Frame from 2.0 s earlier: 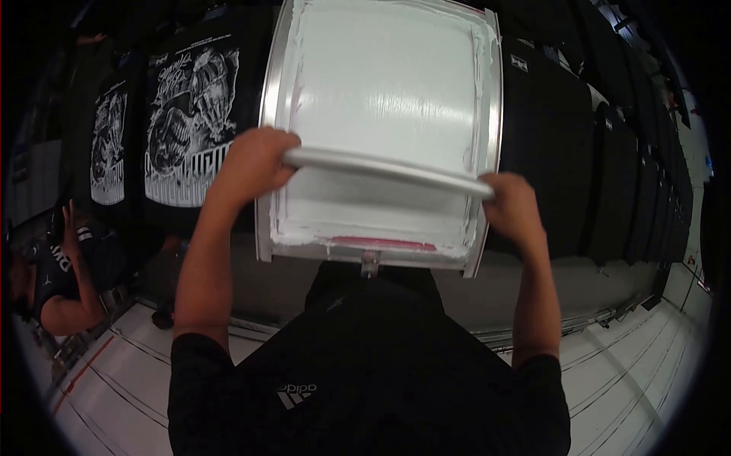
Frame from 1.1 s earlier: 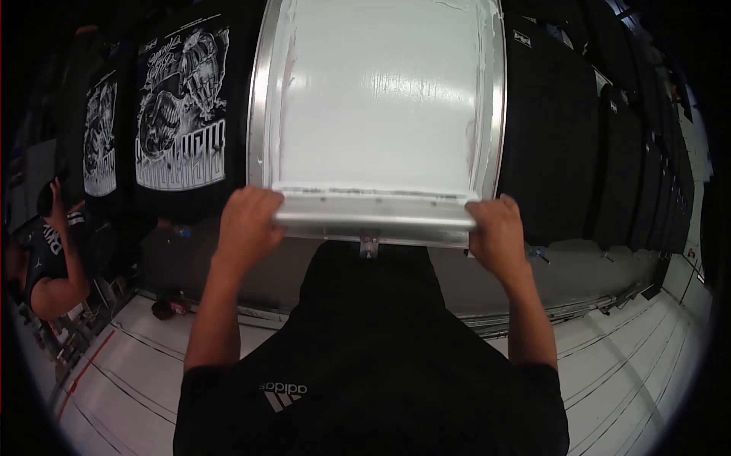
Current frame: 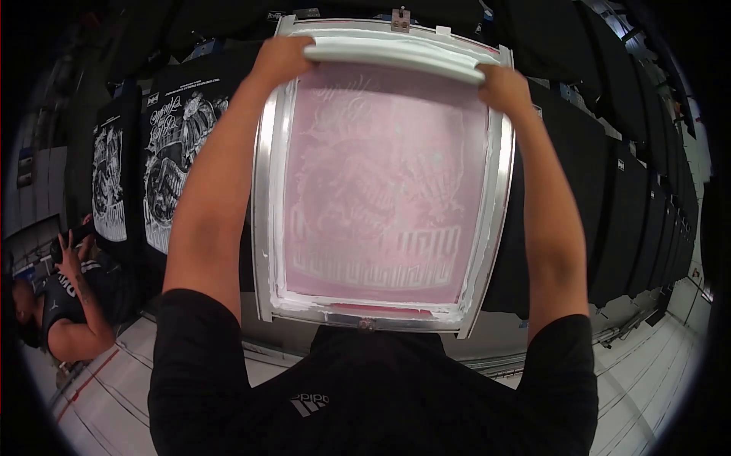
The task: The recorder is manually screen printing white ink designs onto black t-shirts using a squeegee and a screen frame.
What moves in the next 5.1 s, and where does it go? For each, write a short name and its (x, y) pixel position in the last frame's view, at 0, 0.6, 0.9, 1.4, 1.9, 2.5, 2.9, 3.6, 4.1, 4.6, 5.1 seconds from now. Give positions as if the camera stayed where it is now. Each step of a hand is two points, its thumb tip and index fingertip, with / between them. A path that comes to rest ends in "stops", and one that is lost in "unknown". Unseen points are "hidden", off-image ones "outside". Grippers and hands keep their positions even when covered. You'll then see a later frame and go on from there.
aluminum squeegee: (394, 59) (370, 311) (375, 256) (391, 59) (370, 310) (396, 73) (392, 19) (379, 47) (365, 322) (389, 83) (395, 43)
left hand: (317, 66)/(313, 50) (288, 316)/(293, 303) (286, 254)/(293, 242) (319, 71)/(312, 58) (287, 315)/(292, 304) (315, 74)/(313, 62) (349, 250)/(340, 244) (370, 333)/(364, 339) (370, 326)/(371, 327) (363, 337)/(357, 336) (304, 66)/(316, 39)
right hand: (489, 89)/(477, 71) (458, 327)/(450, 310) (466, 272)/(458, 256) (496, 98)/(486, 79) (457, 327)/(449, 307) (489, 107)/(480, 92) (502, 54)/(488, 35) (444, 71)/(426, 52) (411, 332)/(399, 322) (443, 102)/(428, 89) (481, 80)/(471, 65)

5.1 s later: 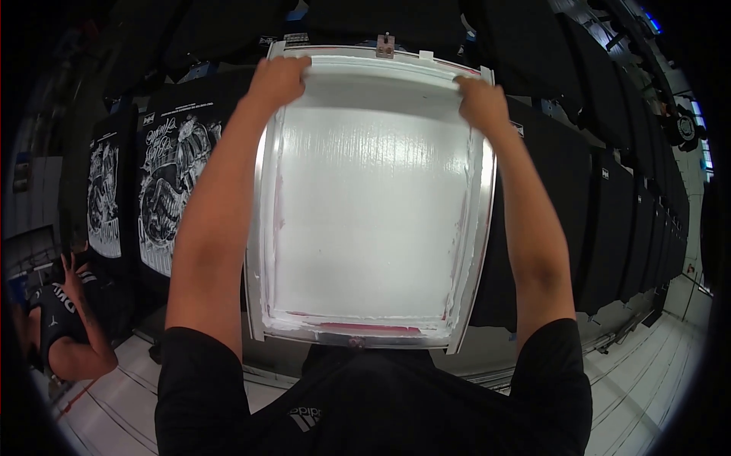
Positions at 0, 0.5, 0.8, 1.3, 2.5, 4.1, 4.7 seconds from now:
aluminum squeegee: (383, 71) (353, 334) (355, 337) (377, 124) (372, 164) (370, 186) (352, 327)
left hand: (296, 94)/(308, 67) (275, 331)/(277, 318) (278, 338)/(282, 328) (296, 126)/(295, 107) (289, 164)/(290, 148) (360, 347)/(361, 351) (348, 347)/(341, 348)
right hand: (465, 104)/(456, 90) (446, 341)/(437, 329) (437, 353)/(428, 337) (465, 147)/(456, 129) (464, 186)/(456, 172) (423, 203)/(405, 187) (426, 339)/(420, 326)

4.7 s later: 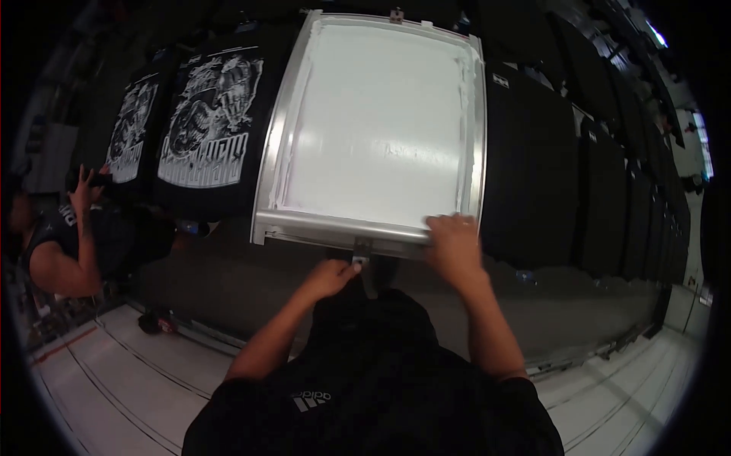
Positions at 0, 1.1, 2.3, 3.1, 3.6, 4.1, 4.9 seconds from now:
aluminum squeegee: (363, 228) (533, 244) (533, 233) (532, 230) (527, 227) (530, 240) (547, 101)
aluminum screen printing frame: (379, 131) (515, 173) stops
left hand: (354, 270)/(345, 278) (444, 217)/(437, 209) (451, 208)/(441, 202) (456, 205)/(449, 199) (447, 201)/(445, 197) (464, 212)/(450, 199) (501, 89)/(505, 79)
right hand: (437, 247)/(431, 229) (585, 260)/(586, 250) (585, 248)/(585, 237) (583, 249)/(584, 239) (583, 246)/(582, 236) (581, 256)/(582, 246) (582, 132)/(579, 123)

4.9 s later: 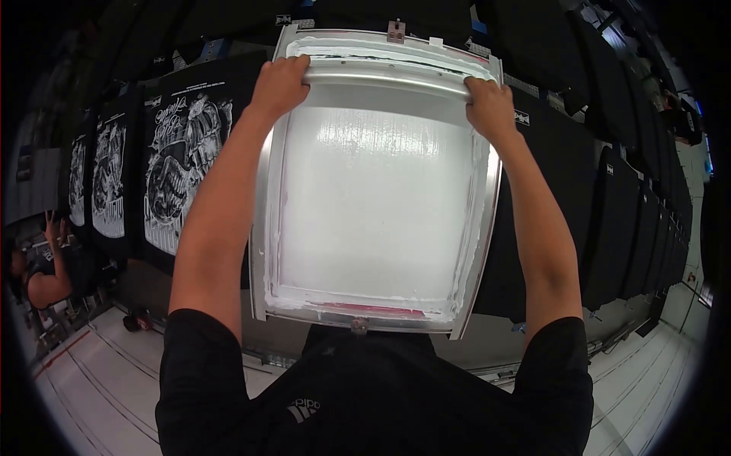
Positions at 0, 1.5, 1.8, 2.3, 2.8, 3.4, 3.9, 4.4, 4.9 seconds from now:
aluminum squeegee: (386, 76) (387, 91) (389, 111) (363, 319) (385, 87) (365, 315) (376, 182) (384, 40) (377, 32)
left hand: (300, 88)/(307, 71) (311, 90)/(312, 75) (302, 124)/(298, 105) (283, 320)/(289, 309) (315, 87)/(317, 71) (285, 315)/(290, 304) (290, 182)/(296, 162) (307, 39)/(292, 10) (363, 337)/(363, 344)
right hand: (474, 107)/(467, 93) (470, 113)/(465, 99) (485, 148)/(477, 127) (441, 335)/(434, 317) (474, 113)/(466, 95) (447, 328)/(438, 312) (464, 207)/(456, 188) (477, 65)/(463, 50) (440, 43)/(426, 27)

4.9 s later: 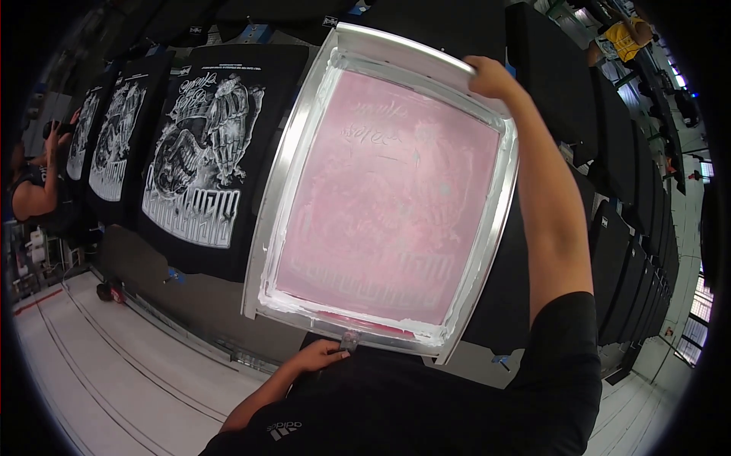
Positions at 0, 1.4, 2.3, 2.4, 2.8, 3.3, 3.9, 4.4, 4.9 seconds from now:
aluminum squeegee: (417, 57) (414, 114) (390, 272) (386, 266) (395, 237) (405, 233) (388, 227) (399, 234) (387, 252)
small white scraper card: (469, 78) (469, 78) (469, 78) (469, 78) (469, 78) (472, 69) (593, 138) (397, 304) (393, 298)
left hand: (348, 352)/(346, 358) (362, 210)/(351, 192) (284, 262)/(292, 247) (280, 261)/(289, 244) (283, 248)/(294, 225) (292, 244)/(306, 220) (275, 235)/(288, 211) (285, 240)/(282, 227) (272, 252)/(279, 237)
right hand: (474, 81)/(464, 63) (449, 130)/(442, 110) (482, 301)/(479, 281) (490, 286)/(492, 259) (480, 72)/(478, 67) (473, 69)/(472, 67) (607, 146)/(600, 128) (404, 305)/(405, 298) (404, 299)/(404, 291)

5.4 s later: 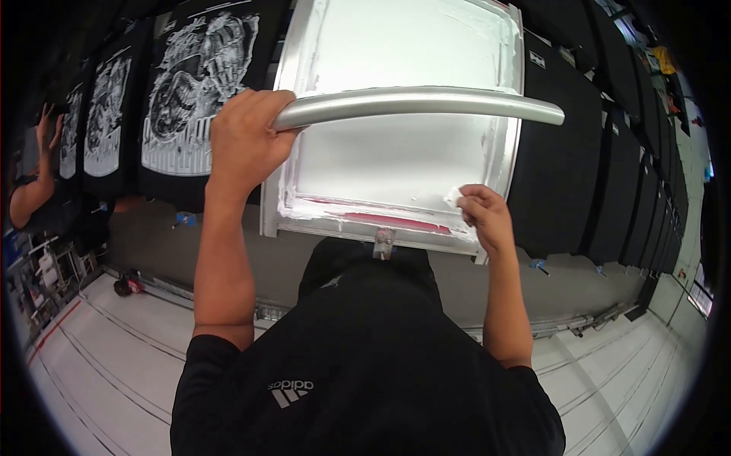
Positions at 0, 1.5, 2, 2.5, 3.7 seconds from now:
aluminum squeegee: (411, 103) (387, 45) (383, 49) (377, 55) (416, 108)
small white scraper card: (453, 197) (366, 99) (339, 121) (334, 133) outside
left hand: (289, 120)/(292, 101) (294, 90)/(286, 68) (294, 95)/(286, 74) (290, 102)/(283, 79) (294, 131)/(300, 101)
right hand: (460, 201)/(460, 193) (381, 98)/(381, 96) (355, 119)/(355, 114) (349, 127)/(349, 125) outside

